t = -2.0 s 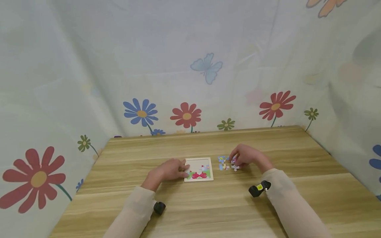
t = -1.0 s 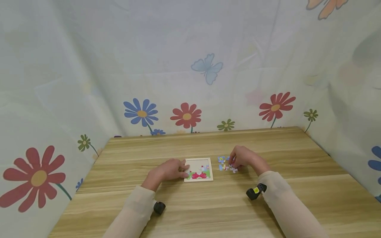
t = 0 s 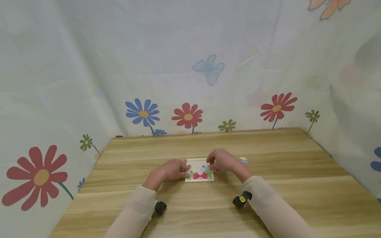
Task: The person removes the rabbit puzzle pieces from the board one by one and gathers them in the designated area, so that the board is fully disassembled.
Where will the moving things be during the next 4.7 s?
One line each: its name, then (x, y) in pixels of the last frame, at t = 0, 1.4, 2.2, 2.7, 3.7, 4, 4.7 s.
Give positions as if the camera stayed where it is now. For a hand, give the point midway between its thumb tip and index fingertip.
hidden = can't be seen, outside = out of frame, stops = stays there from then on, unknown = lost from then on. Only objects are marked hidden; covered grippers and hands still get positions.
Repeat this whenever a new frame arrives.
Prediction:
pale blue and white puzzle piece: (206, 168) (205, 168) (206, 167) (214, 160) (249, 165) (245, 168) (244, 169)
right hand: (205, 165) (199, 169) (200, 168) (207, 162) (244, 163) (240, 166) (238, 167)

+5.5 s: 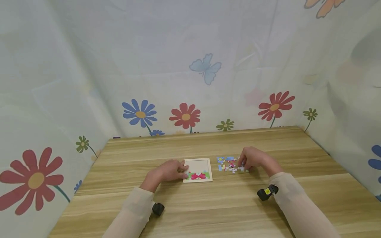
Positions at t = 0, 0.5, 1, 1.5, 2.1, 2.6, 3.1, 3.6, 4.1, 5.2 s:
green corner puzzle piece: (188, 177) (188, 177) (188, 177) (188, 177) (188, 177) (188, 177) (188, 177) (189, 175) (188, 176) (200, 166)
right hand: (237, 167) (237, 163) (219, 159) (188, 172) (187, 176) (185, 176) (186, 178) (185, 174) (184, 174) (195, 164)

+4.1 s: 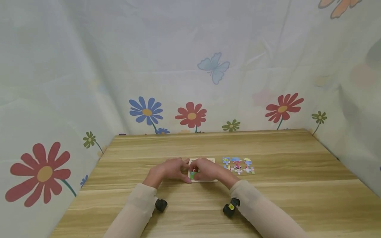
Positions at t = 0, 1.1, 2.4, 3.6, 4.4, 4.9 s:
green corner puzzle piece: (193, 175) (205, 166) (228, 177) stops
right hand: (189, 173) (200, 164) (224, 176) (201, 168) (195, 176) (196, 175)

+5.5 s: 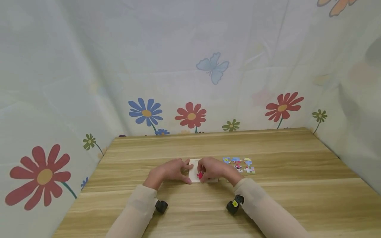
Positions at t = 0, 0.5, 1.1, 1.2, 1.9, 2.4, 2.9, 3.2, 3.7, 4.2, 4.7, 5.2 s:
red and white puzzle piece: (201, 175) (202, 175) (202, 174) (202, 174) (206, 173) (239, 170) (242, 177) (241, 178) (241, 178) (240, 178) hidden hidden
right hand: (197, 175) (197, 175) (198, 175) (198, 174) (202, 171) (234, 166) (235, 173) (234, 175) (234, 175) (230, 171) (205, 173) (204, 177)

